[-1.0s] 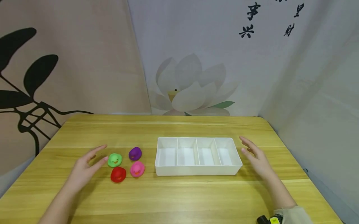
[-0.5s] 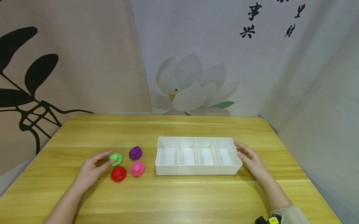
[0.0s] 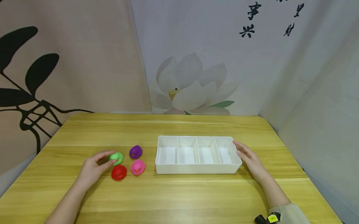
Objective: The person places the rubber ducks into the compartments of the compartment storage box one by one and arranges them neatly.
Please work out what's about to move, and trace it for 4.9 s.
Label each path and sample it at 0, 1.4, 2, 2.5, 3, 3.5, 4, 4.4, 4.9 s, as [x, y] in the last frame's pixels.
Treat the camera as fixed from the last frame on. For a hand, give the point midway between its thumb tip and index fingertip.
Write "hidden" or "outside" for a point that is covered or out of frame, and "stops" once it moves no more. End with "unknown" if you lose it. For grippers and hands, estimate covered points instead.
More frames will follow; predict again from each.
green rubber duck: [117, 158] [149, 148] [179, 148] [203, 146] [217, 148] [225, 146] [226, 150] [225, 152] [225, 153]
left hand: [113, 156] [147, 146] [178, 146] [201, 144] [216, 146] [224, 144] [225, 148] stops

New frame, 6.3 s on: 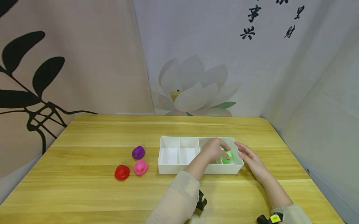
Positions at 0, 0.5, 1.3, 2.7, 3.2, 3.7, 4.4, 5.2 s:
left hand: [226, 154] [225, 150] [207, 153] [140, 160] [124, 163] [119, 166] [119, 170] [120, 164]

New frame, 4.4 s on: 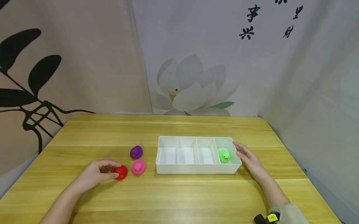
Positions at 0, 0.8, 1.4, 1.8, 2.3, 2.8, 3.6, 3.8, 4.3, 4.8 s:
red rubber duck: [121, 172] [122, 167] [133, 161] [148, 158] [168, 154] [185, 148] [206, 148] [208, 149] [206, 151] [205, 153]
left hand: [117, 170] [118, 164] [129, 158] [144, 155] [164, 151] [182, 147] [204, 146] [206, 146] [205, 149] [204, 150]

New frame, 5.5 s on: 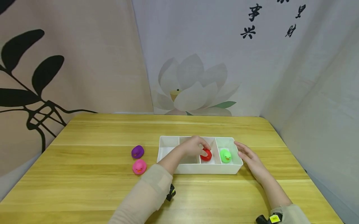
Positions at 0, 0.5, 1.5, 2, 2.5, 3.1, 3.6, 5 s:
left hand: [205, 153] [205, 152] [202, 147] [188, 151] [168, 155] [144, 159] [134, 163] [136, 167]

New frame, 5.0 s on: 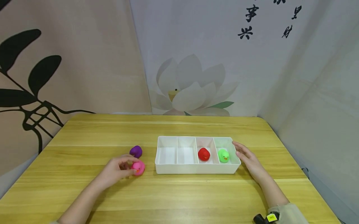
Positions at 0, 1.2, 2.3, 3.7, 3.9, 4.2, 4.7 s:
pink rubber duck: [138, 167] [156, 158] [185, 148] [185, 155] stops
left hand: [135, 167] [152, 157] [181, 148] [184, 153] [181, 148] [167, 144] [139, 143]

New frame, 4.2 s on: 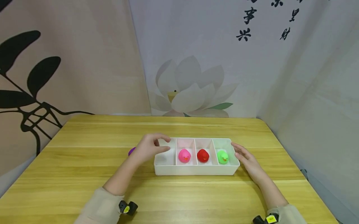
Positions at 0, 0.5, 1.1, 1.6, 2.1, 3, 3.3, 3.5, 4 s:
purple rubber duck: [131, 151] [131, 151] [134, 153] [134, 154] [139, 146] [164, 149] [165, 153] [165, 155] [165, 157]
left hand: [166, 145] [138, 144] [129, 151] [130, 151] [134, 146] [159, 150] [162, 153] [163, 154] [163, 156]

